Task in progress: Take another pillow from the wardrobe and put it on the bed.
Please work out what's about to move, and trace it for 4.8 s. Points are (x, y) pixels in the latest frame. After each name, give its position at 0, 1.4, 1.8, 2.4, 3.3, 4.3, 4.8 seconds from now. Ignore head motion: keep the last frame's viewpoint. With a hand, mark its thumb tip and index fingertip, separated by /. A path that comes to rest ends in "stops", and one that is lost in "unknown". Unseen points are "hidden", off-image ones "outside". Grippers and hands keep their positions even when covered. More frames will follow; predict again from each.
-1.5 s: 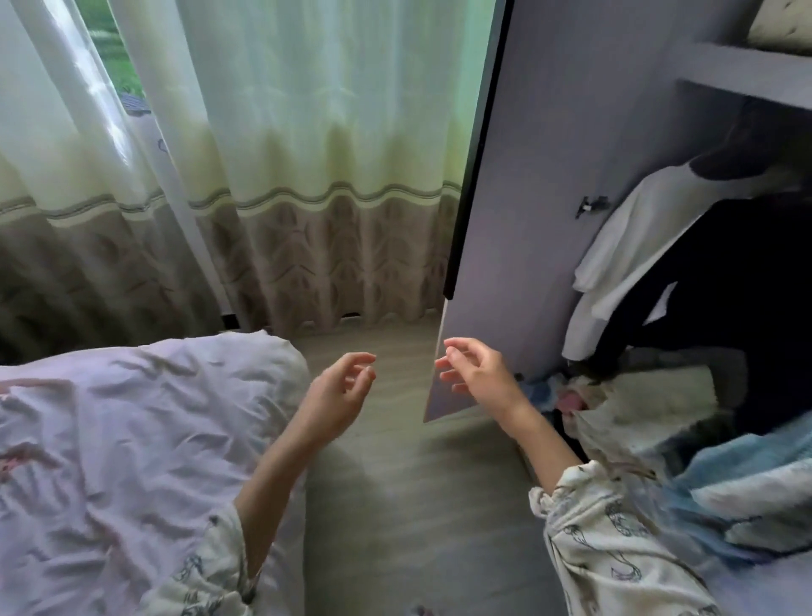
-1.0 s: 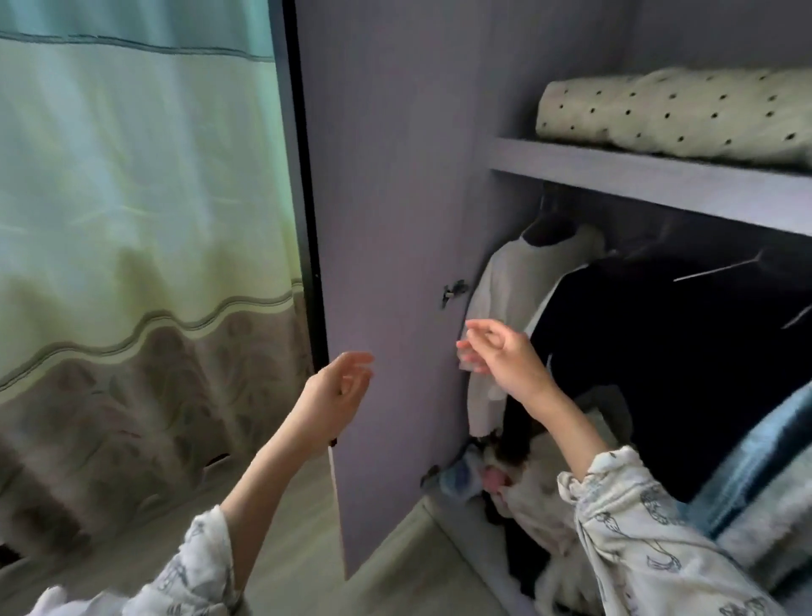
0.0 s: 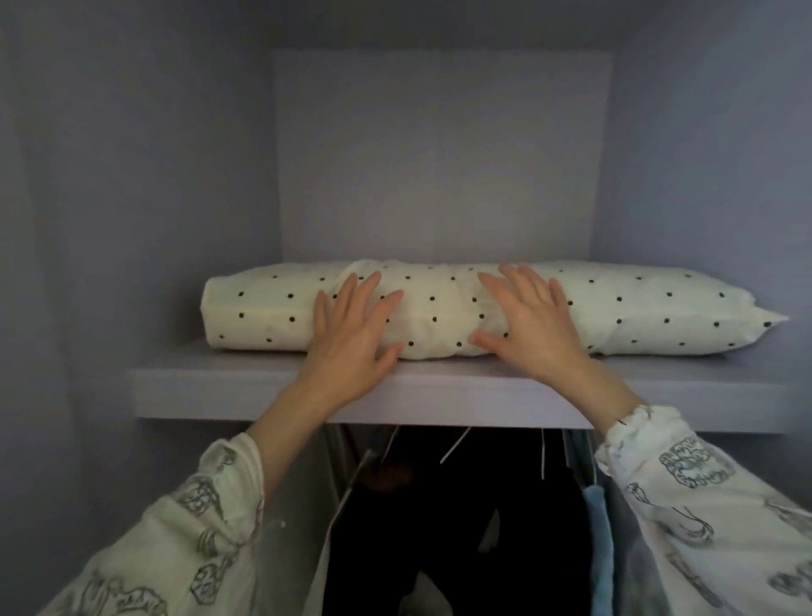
cream polka-dot pillow: (476, 309) (461, 347) (464, 349) (453, 356) (462, 349) (480, 390) (480, 410)
left hand: (398, 342)/(395, 289) (465, 552)/(429, 428) (475, 562)/(459, 401) (396, 388)/(399, 323) (432, 256)/(405, 166) (364, 372)/(284, 337) (362, 380)/(279, 332)
right hand: (472, 334)/(482, 272) (583, 458)/(564, 409) (605, 479)/(559, 397) (471, 429)/(481, 354) (462, 384)/(500, 305) (537, 408)/(562, 344) (603, 436)/(725, 400)

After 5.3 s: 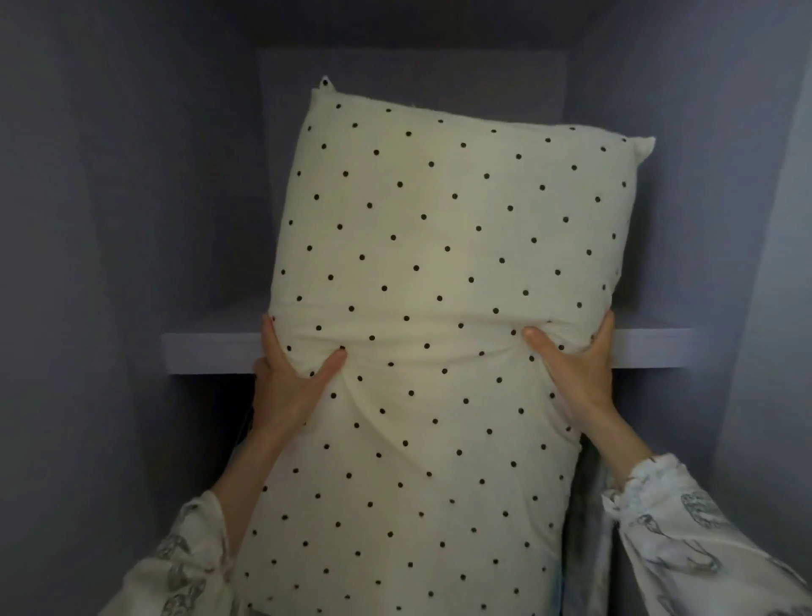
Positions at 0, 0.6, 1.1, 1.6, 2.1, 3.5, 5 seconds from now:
cream polka-dot pillow: (434, 362) (448, 486) outside hidden hidden hidden hidden
left hand: (348, 348)/(267, 310) (350, 483)/(255, 422) outside unknown
right hand: (523, 328)/(601, 301) (547, 425)/(591, 401) outside/(655, 610) outside unknown

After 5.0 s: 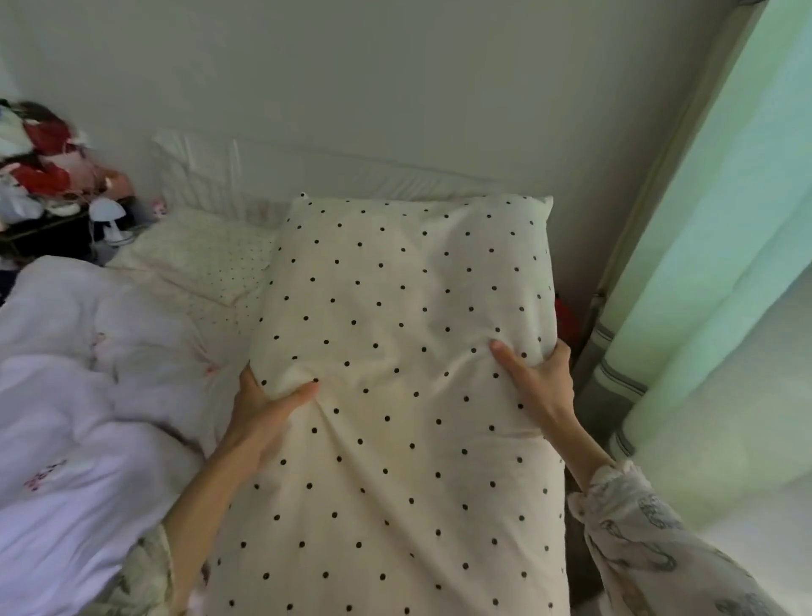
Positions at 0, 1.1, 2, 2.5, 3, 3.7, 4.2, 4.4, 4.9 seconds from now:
cream polka-dot pillow: (406, 406) (410, 264) (346, 268) (343, 284) (346, 279) (348, 277) (355, 273) stops
left hand: (319, 383)/(272, 353) (373, 262)/(340, 271) (322, 278)/(299, 293) (351, 307)/(323, 324) (346, 298)/(330, 309) (370, 307)/(344, 328) (405, 330)/(374, 331) (403, 334)/(386, 333) (388, 333)/(388, 336)
right hand: (492, 339)/(540, 333) (429, 210)/(442, 207) (337, 226)/(339, 223) (370, 265)/(375, 262) (369, 259)/(375, 259) (404, 274)/(401, 263) (432, 276)/(421, 268) (431, 269)/(424, 270) (430, 271)/(426, 273)

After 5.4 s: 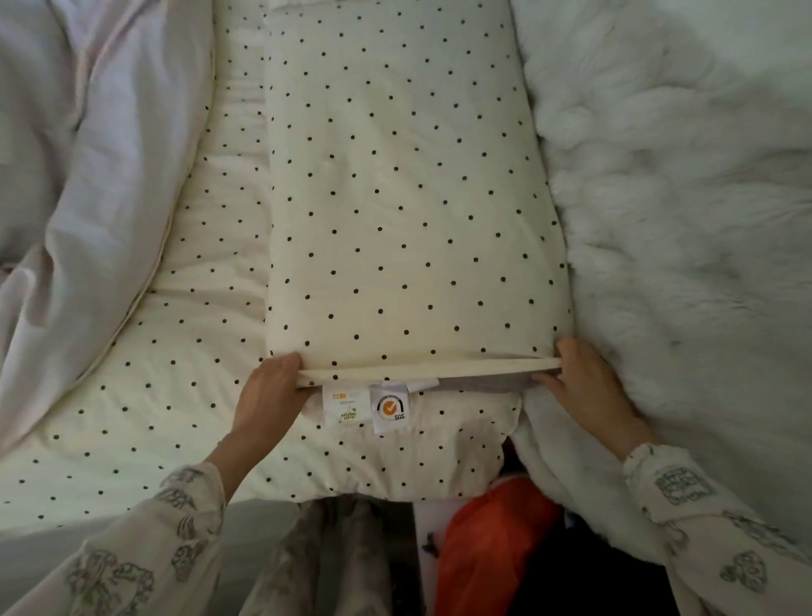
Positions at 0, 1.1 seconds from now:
left hand: (311, 385)/(294, 382) (362, 343)/(352, 294)
right hand: (537, 376)/(556, 366) (504, 328)/(518, 301)

